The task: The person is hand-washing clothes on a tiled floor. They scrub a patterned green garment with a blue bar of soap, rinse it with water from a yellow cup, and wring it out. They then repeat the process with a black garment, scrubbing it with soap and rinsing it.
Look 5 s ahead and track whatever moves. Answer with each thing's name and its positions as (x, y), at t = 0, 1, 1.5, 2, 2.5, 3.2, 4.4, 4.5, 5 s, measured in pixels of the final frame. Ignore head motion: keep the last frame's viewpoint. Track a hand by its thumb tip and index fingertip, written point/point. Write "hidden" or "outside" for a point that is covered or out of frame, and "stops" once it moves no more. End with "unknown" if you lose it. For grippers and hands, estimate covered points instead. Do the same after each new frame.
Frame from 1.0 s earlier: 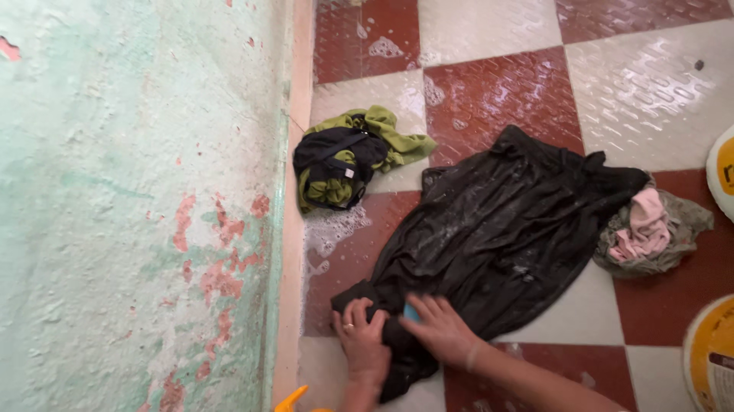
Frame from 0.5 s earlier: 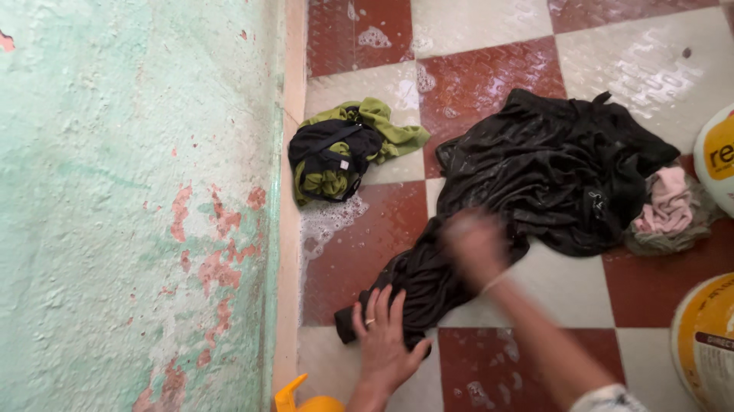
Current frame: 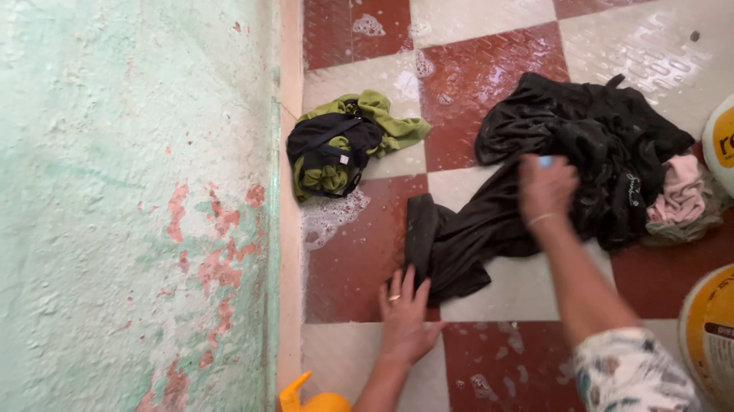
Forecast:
black garment: (550, 177) (523, 197) (487, 205) (619, 123) (500, 213) (476, 227) (481, 298) (476, 314) outside
blue bar of soap: (545, 162) (607, 201) (523, 263) outside (492, 251) (452, 308) (643, 268) stops
left hand: (437, 329)/(426, 281) (369, 316)/(365, 292) (450, 297)/(435, 271) (572, 156)/(554, 98) (453, 323)/(399, 292) (451, 344)/(424, 300) (400, 349)/(424, 344) (408, 353)/(436, 344) outside/(455, 396)
right hand: (515, 164)/(529, 169) (566, 217)/(571, 211) (529, 242)/(508, 243) outside (468, 258)/(477, 253) (463, 312)/(454, 308) outside outside (419, 404)/(407, 381)

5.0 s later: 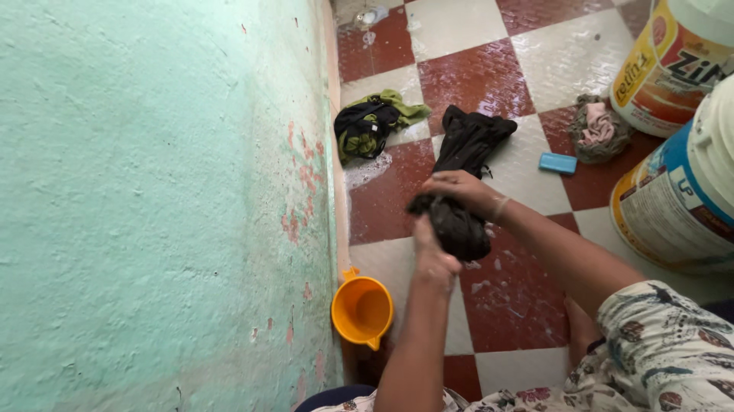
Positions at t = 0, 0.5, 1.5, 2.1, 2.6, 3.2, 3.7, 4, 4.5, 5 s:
black garment: (461, 200) (460, 205) (487, 214) (490, 199) (471, 199) (438, 224) (443, 220) (434, 203) (411, 171) (413, 180)
left hand: (428, 205)/(451, 202) (385, 202)/(416, 196) (463, 191)/(493, 182) (483, 225)/(450, 198) (444, 199)/(473, 189) (427, 193)/(437, 193) (461, 215)/(447, 198) (457, 201)/(420, 182) (429, 192)/(412, 163) (407, 194)/(415, 174)
right hand: (431, 191)/(424, 195) (489, 196)/(481, 176) (453, 184)/(478, 159) (488, 180)/(470, 180) (459, 167)/(438, 162) (491, 163)/(469, 178) (416, 176)/(423, 169) (402, 177)/(403, 164) (444, 101)/(423, 109) (454, 116)/(409, 113)

